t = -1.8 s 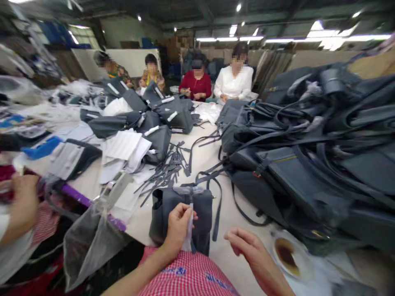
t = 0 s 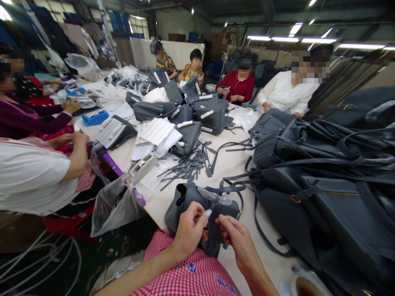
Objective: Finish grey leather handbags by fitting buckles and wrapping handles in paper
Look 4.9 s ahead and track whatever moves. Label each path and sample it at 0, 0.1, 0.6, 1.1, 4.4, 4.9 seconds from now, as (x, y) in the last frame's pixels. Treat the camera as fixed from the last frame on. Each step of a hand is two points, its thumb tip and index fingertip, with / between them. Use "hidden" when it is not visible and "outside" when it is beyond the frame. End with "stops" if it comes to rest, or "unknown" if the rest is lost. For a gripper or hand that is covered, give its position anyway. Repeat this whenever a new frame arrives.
grey leather handbag: (199, 214) (198, 213) (199, 212) (198, 212) (235, 137) (235, 137)
grey leather handbag: hidden hidden hidden hidden (224, 215) (194, 206)
left hand: (206, 215)/(204, 218) (207, 218)/(204, 222) (210, 220)/(205, 217) (209, 222)/(211, 229) (202, 198)/(201, 200) (177, 197)/(171, 195)
right hand: (217, 216)/(217, 225) (212, 218)/(209, 225) (210, 216)/(207, 220) (213, 216)/(210, 222) (209, 223)/(203, 222) (180, 220)/(176, 217)

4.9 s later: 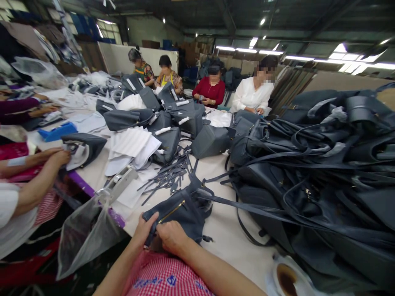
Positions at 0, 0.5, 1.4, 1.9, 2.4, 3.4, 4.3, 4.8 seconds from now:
grey leather handbag: (178, 218) (184, 222) (177, 214) (192, 212) (202, 210) (194, 222) stops
left hand: (159, 212)/(152, 211) (162, 220)/(160, 214) (159, 248)/(165, 229) (177, 207)/(182, 203) (193, 203)/(192, 204) (195, 226)/(192, 229) (192, 236)/(192, 243) (162, 198)/(160, 205)
right hand: (163, 238)/(159, 235) (193, 199)/(194, 191) (190, 180)/(188, 177) (206, 194)/(201, 185) (222, 184)/(225, 168) (198, 211)/(198, 217) (196, 220)/(194, 225) (193, 229)/(190, 231)

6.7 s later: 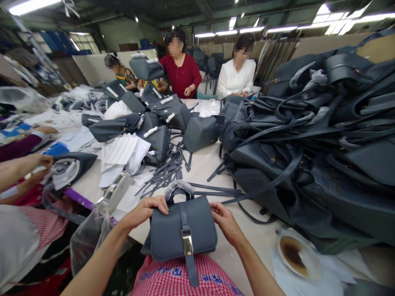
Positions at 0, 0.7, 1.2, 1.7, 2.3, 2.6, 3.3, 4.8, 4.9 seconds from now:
grey leather handbag: (183, 229) (173, 231) (173, 228) (171, 229) (171, 230) (170, 229) (169, 230) (167, 220) (170, 218)
left hand: (160, 216)/(166, 217) (214, 225)/(220, 222) (216, 223)/(214, 225) (215, 224)/(211, 225) (213, 224)/(211, 224) (212, 220)/(210, 221) (212, 220)/(210, 221) (207, 220)/(207, 224) (209, 221)/(207, 224)
right hand: (208, 209)/(206, 208) (214, 223)/(217, 222) (216, 227)/(217, 225) (216, 225)/(221, 231) (236, 215)/(232, 209) (230, 223)/(227, 218) (231, 206)/(228, 213) (221, 208)/(228, 220) (228, 205)/(232, 218)

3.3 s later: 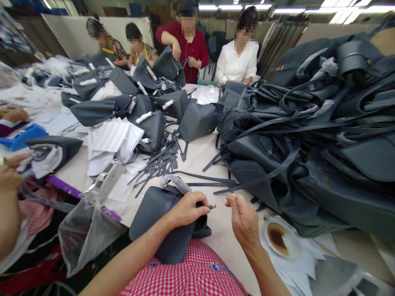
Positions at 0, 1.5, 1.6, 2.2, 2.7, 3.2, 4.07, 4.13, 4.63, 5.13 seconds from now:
grey leather handbag: (165, 223) (162, 212) (166, 210) (167, 210) (169, 213) (174, 213) (179, 208) (177, 208) (181, 212) (180, 217)
left hand: (209, 212)/(207, 213) (204, 212)/(204, 216) (205, 213)/(204, 215) (208, 218)/(204, 220) (213, 222)/(213, 224) (151, 203)/(150, 199) (163, 210)/(163, 206) (163, 210)/(163, 206) (160, 217)/(162, 222) (183, 234)/(166, 232)
right hand: (230, 199)/(226, 205) (220, 201)/(227, 212) (228, 198)/(230, 211) (223, 206)/(223, 208) (204, 202)/(208, 188) (188, 192)/(185, 187) (184, 210)/(181, 209) (180, 208)/(179, 205) (184, 212)/(180, 210) (185, 225)/(178, 218)

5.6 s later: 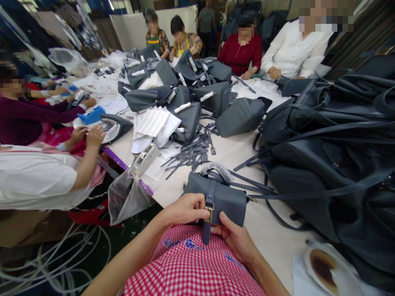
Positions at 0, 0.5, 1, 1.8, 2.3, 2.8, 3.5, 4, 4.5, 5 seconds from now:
left hand: (211, 216)/(203, 214) (213, 215)/(202, 213) (216, 224)/(202, 214) (200, 216)/(203, 215) (204, 210)/(206, 210) (206, 208)/(206, 212) (211, 209)/(207, 212) (207, 212)/(206, 215) stops
right hand: (219, 212)/(209, 205) (219, 214)/(210, 206) (219, 213)/(210, 206) (216, 210)/(215, 207) (218, 207)/(215, 203) (217, 206)/(217, 200) (219, 206)/(216, 200) (217, 208)/(216, 205) stops

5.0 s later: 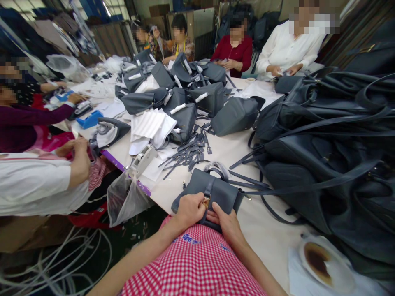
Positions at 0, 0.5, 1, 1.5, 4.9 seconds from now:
grey leather handbag: (210, 196) (213, 199) (212, 198) (215, 198) (194, 181)
left hand: (202, 207)/(201, 207) (199, 195)/(198, 196) (207, 198)/(202, 205) (202, 210)/(195, 218) (193, 155)/(198, 160)

